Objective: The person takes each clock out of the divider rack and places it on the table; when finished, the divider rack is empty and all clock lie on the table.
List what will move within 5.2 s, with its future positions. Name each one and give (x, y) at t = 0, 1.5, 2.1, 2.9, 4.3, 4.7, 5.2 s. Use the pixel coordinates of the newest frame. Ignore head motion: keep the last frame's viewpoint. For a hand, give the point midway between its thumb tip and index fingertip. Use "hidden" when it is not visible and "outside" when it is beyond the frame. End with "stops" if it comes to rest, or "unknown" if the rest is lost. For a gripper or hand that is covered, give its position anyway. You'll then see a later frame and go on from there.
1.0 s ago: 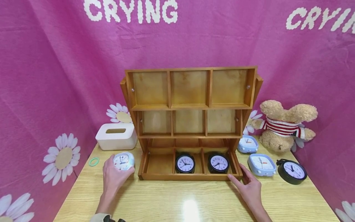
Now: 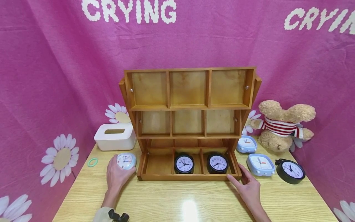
left hand: (130, 159) (150, 155) (176, 159) (189, 165) (193, 162) (193, 158) (191, 157)

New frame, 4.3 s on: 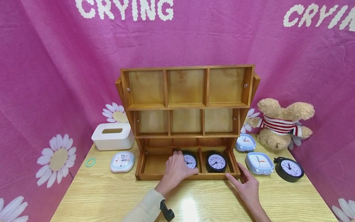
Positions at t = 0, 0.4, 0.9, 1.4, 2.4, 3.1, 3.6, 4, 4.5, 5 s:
black round alarm clock: (188, 161) (188, 159) (186, 158) (183, 160) (178, 162) (178, 162) (176, 163) (173, 164) (157, 167) (122, 167)
left hand: (191, 161) (192, 158) (190, 157) (187, 158) (182, 160) (182, 160) (180, 161) (176, 162) (161, 163) (128, 163)

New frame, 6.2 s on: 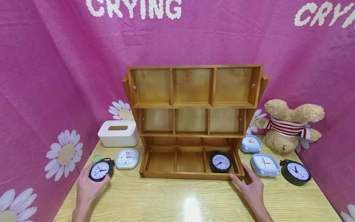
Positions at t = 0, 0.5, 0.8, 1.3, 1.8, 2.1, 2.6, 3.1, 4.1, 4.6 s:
left hand: (107, 167) (104, 170) (104, 171) (110, 162) (139, 160) (154, 157) (174, 156) (199, 157) (223, 160) (223, 165)

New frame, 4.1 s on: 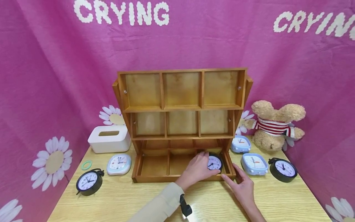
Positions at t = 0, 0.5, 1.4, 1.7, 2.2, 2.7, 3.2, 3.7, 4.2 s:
black round alarm clock: (214, 163) (214, 164) (213, 160) (213, 157) (204, 158) (184, 168) (158, 175) (130, 182) (117, 192)
left hand: (215, 161) (215, 165) (214, 160) (213, 156) (205, 157) (186, 167) (162, 172) (134, 179) (120, 188)

